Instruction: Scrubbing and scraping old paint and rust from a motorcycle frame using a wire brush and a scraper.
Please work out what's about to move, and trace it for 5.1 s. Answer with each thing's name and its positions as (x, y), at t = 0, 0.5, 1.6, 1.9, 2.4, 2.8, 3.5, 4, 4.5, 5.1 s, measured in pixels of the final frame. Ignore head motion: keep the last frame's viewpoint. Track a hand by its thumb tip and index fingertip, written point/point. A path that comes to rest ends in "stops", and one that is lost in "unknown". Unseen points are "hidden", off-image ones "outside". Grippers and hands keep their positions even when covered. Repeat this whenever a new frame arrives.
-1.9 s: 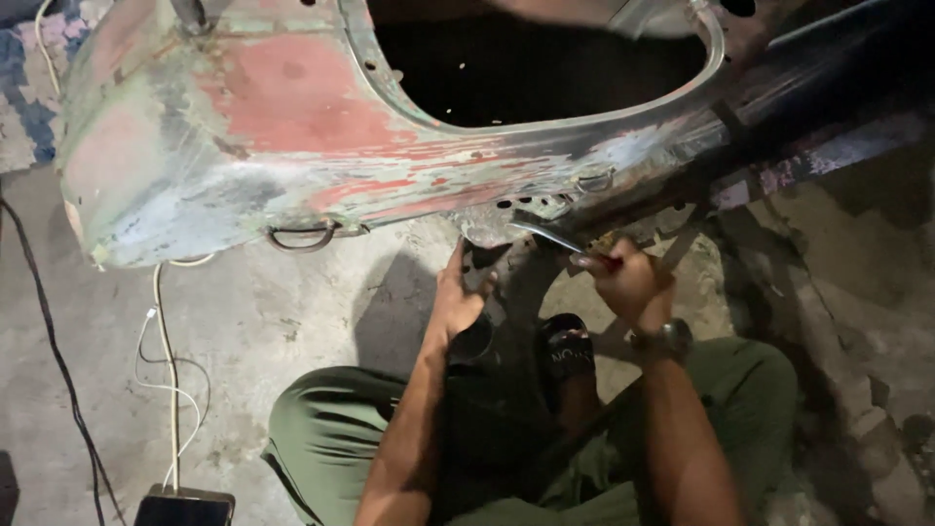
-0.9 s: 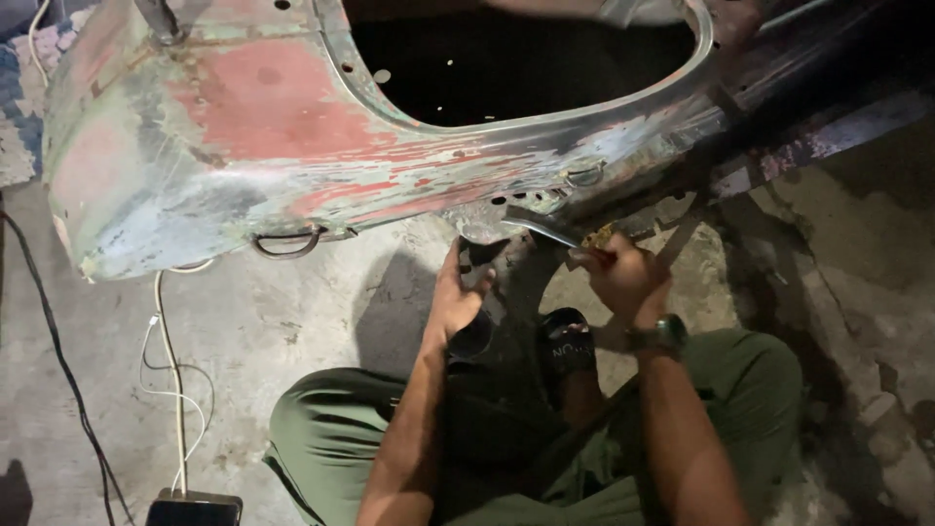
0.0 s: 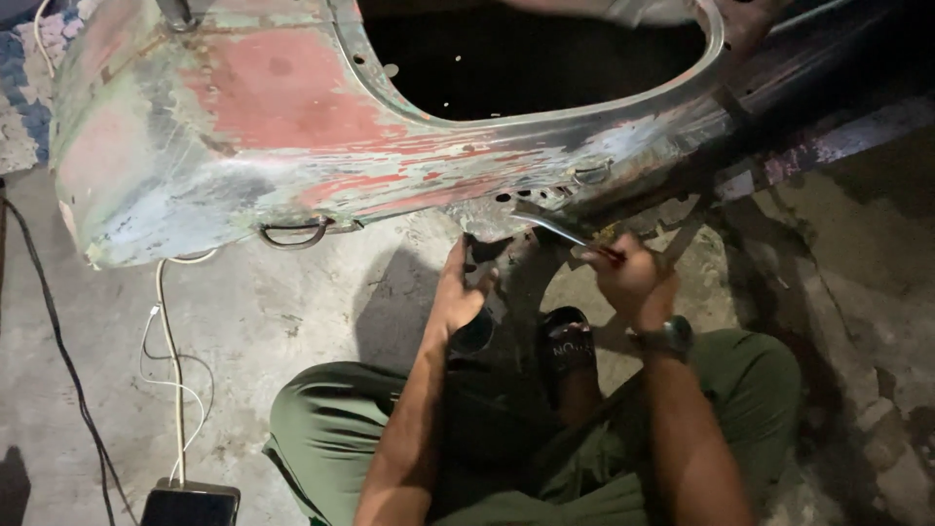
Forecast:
right hand: (582, 256)/(618, 260) (587, 256)/(620, 260) (589, 258)/(622, 262) (587, 254)/(617, 256) (580, 262)/(612, 258) (569, 259)/(604, 259) (571, 254)/(604, 260) (579, 261)/(608, 270) (577, 257)/(594, 280) (571, 257)/(586, 283)

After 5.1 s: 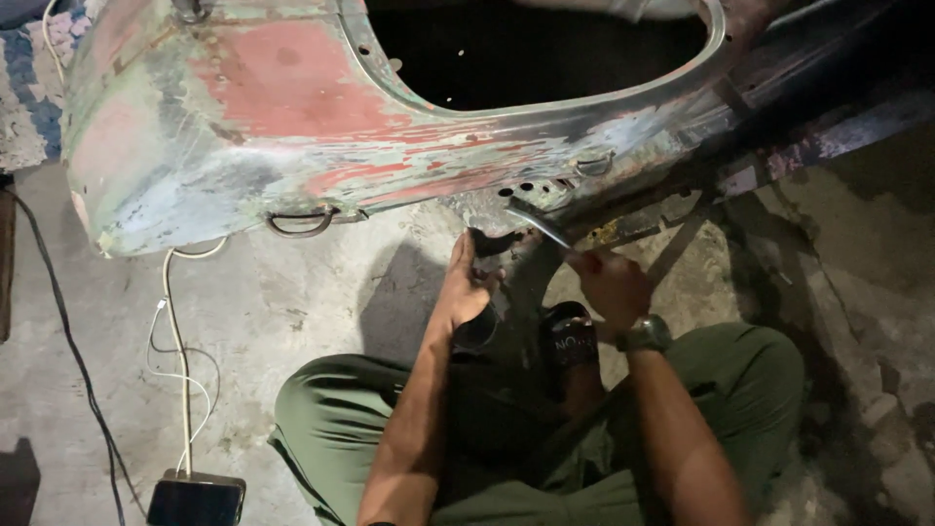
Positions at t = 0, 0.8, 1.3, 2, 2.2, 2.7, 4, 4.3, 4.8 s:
metal hand tool with red handle: (549, 232) (554, 233) (545, 230) (542, 221) (539, 221) (530, 223) (521, 246) (501, 287) (487, 321)
round dark metal gear: (473, 327) (473, 327) (473, 327) (473, 327) (473, 327) (464, 319) (427, 302) (424, 339) (432, 358)
small dark metal block: (492, 243) (491, 245) (488, 243) (438, 264) (436, 280) hidden hidden hidden (455, 295)
left hand: (499, 273)/(465, 231) (502, 277)/(471, 235) (491, 275)/(469, 230) (453, 275)/(437, 249) (448, 292)/(441, 270) (459, 295)/(452, 301) (440, 294)/(436, 287) (408, 337)/(427, 320) (419, 342)/(440, 340)
right hand: (573, 252)/(589, 278) (582, 248)/(592, 273) (572, 248)/(582, 270) (564, 249)/(579, 263) (564, 252)/(574, 260) (557, 258)/(568, 268) (554, 284)/(566, 298) (535, 308)/(544, 332) (525, 345)/(532, 323)

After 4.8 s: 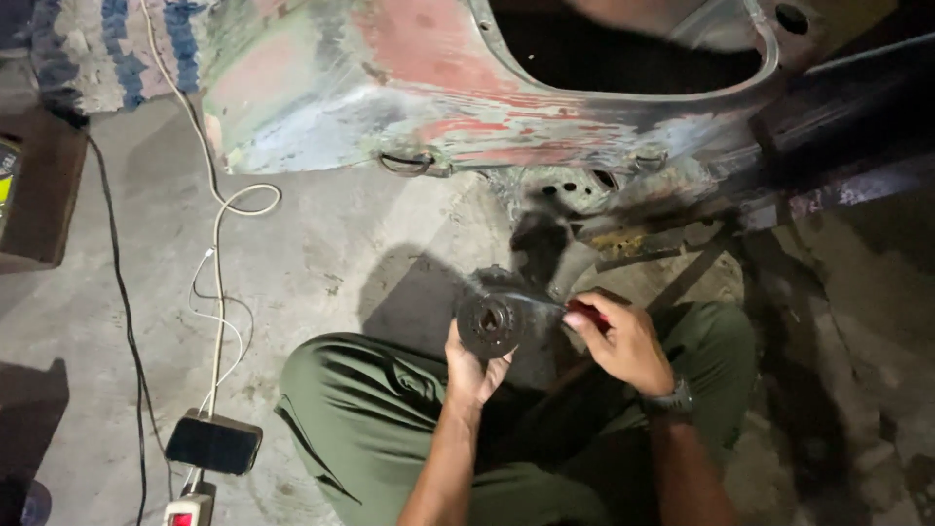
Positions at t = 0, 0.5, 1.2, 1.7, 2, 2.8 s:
metal hand tool with red handle: (538, 300) (550, 286) (540, 295) (530, 309) (517, 314) (525, 307)
round dark metal gear: (491, 321) (503, 323) (511, 329) (507, 325) stops
left hand: (468, 315)/(487, 316) (481, 306)/(498, 312) (483, 301)/(494, 320) (482, 299)/(495, 319) (481, 303)/(492, 321) (475, 294)/(492, 312)
right hand: (572, 324)/(578, 305) (572, 312)/(579, 296) (572, 295)/(589, 320) (564, 307)/(582, 328) (552, 317)/(573, 335) (551, 307)/(563, 290)

